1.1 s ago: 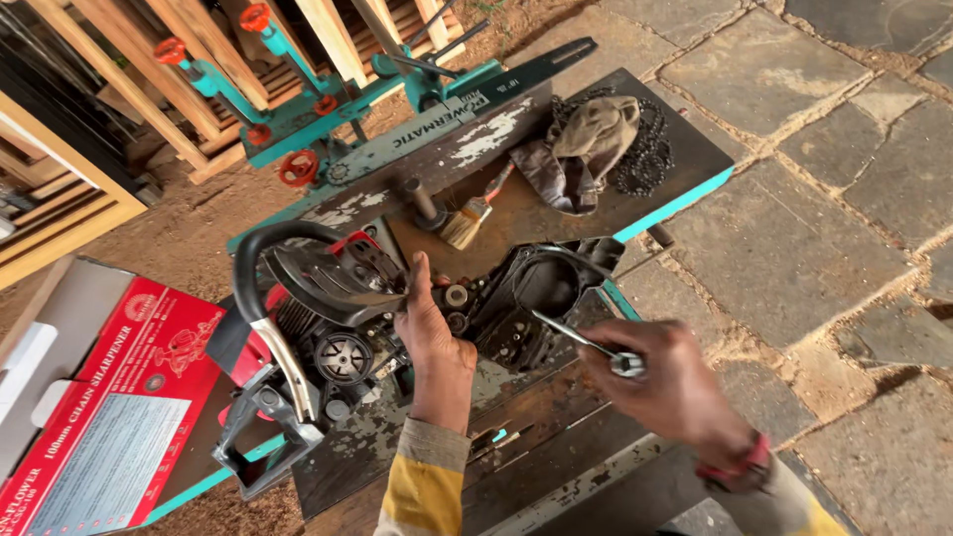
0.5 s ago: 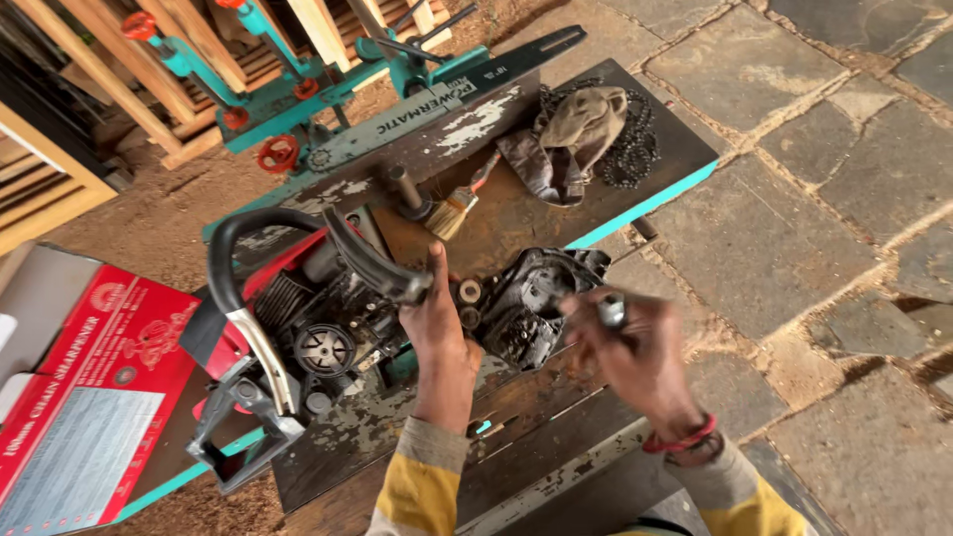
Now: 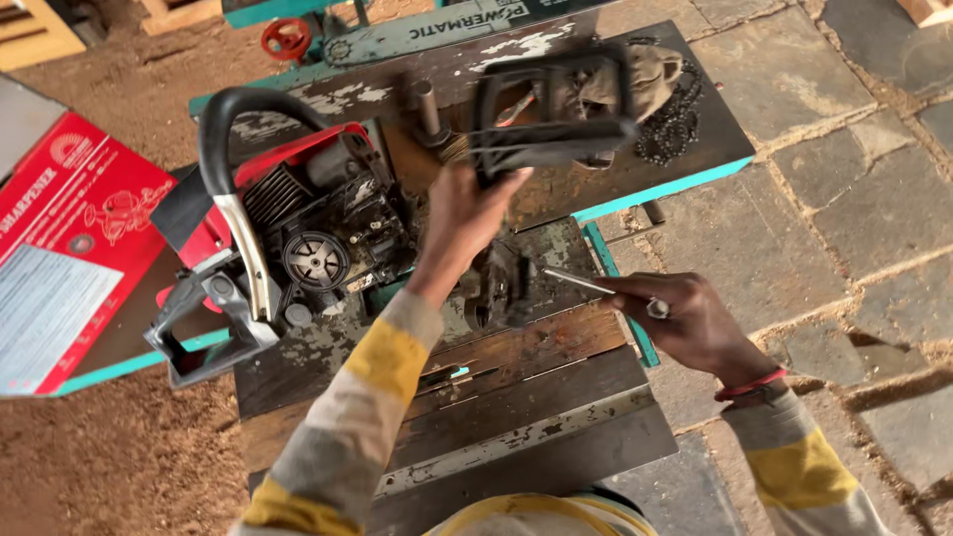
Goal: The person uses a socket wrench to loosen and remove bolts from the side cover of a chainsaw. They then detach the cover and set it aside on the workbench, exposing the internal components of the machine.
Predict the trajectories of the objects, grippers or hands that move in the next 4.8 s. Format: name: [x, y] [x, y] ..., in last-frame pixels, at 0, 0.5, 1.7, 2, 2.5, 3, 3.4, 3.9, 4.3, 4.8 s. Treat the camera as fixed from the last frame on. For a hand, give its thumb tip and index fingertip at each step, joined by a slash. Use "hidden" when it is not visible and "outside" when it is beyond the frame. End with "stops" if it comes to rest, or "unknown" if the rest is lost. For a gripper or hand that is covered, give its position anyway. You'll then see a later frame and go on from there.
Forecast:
black chainsaw side cover with hand guard: [506, 208] [518, 179] [526, 193] [503, 232] [495, 251] [509, 264] [483, 240] [475, 243] [478, 255] [489, 254]
metal socket wrench with screwdriver tip: [614, 293] [563, 277] [589, 311] [571, 357] [536, 347] [590, 321] [625, 329] [593, 331] [577, 325] [588, 308]
left hand: [523, 172]/[515, 179] [541, 177]/[520, 140] [541, 199]/[534, 201] [517, 199]/[515, 200] [503, 216]/[508, 217] [505, 211]/[500, 217] [443, 181]/[444, 207] [428, 192]/[436, 213] [453, 205]/[447, 222] [481, 208]/[469, 229]
right hand: [614, 301]/[597, 280] [570, 289]/[555, 277] [592, 314]/[578, 313] [564, 334]/[559, 334] [558, 349]/[550, 342] [594, 317]/[580, 313] [627, 351]/[621, 332] [583, 332]/[572, 323] [580, 335]/[572, 312] [582, 310]/[570, 309]

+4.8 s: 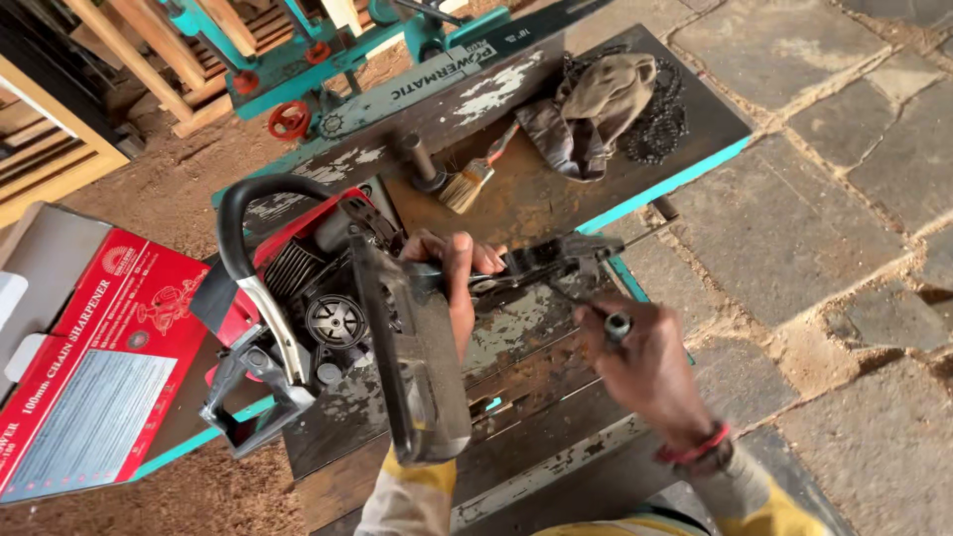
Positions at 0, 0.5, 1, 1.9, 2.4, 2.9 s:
black chainsaw side cover with hand guard: [479, 280] [461, 287] [443, 285] [437, 291] [437, 285] [442, 283]
metal socket wrench with screwdriver tip: [593, 311] [625, 300] [603, 307] [602, 306] [605, 305] [566, 311]
left hand: [462, 239]/[456, 260] [436, 238]/[434, 264] [412, 239]/[417, 261] [384, 251]/[396, 271] [385, 245]/[397, 267] [384, 242]/[397, 267]
right hand: [587, 314]/[576, 316] [601, 299]/[593, 296] [593, 308]/[584, 309] [582, 308]/[575, 314] [591, 310]/[582, 309] [574, 312]/[568, 318]

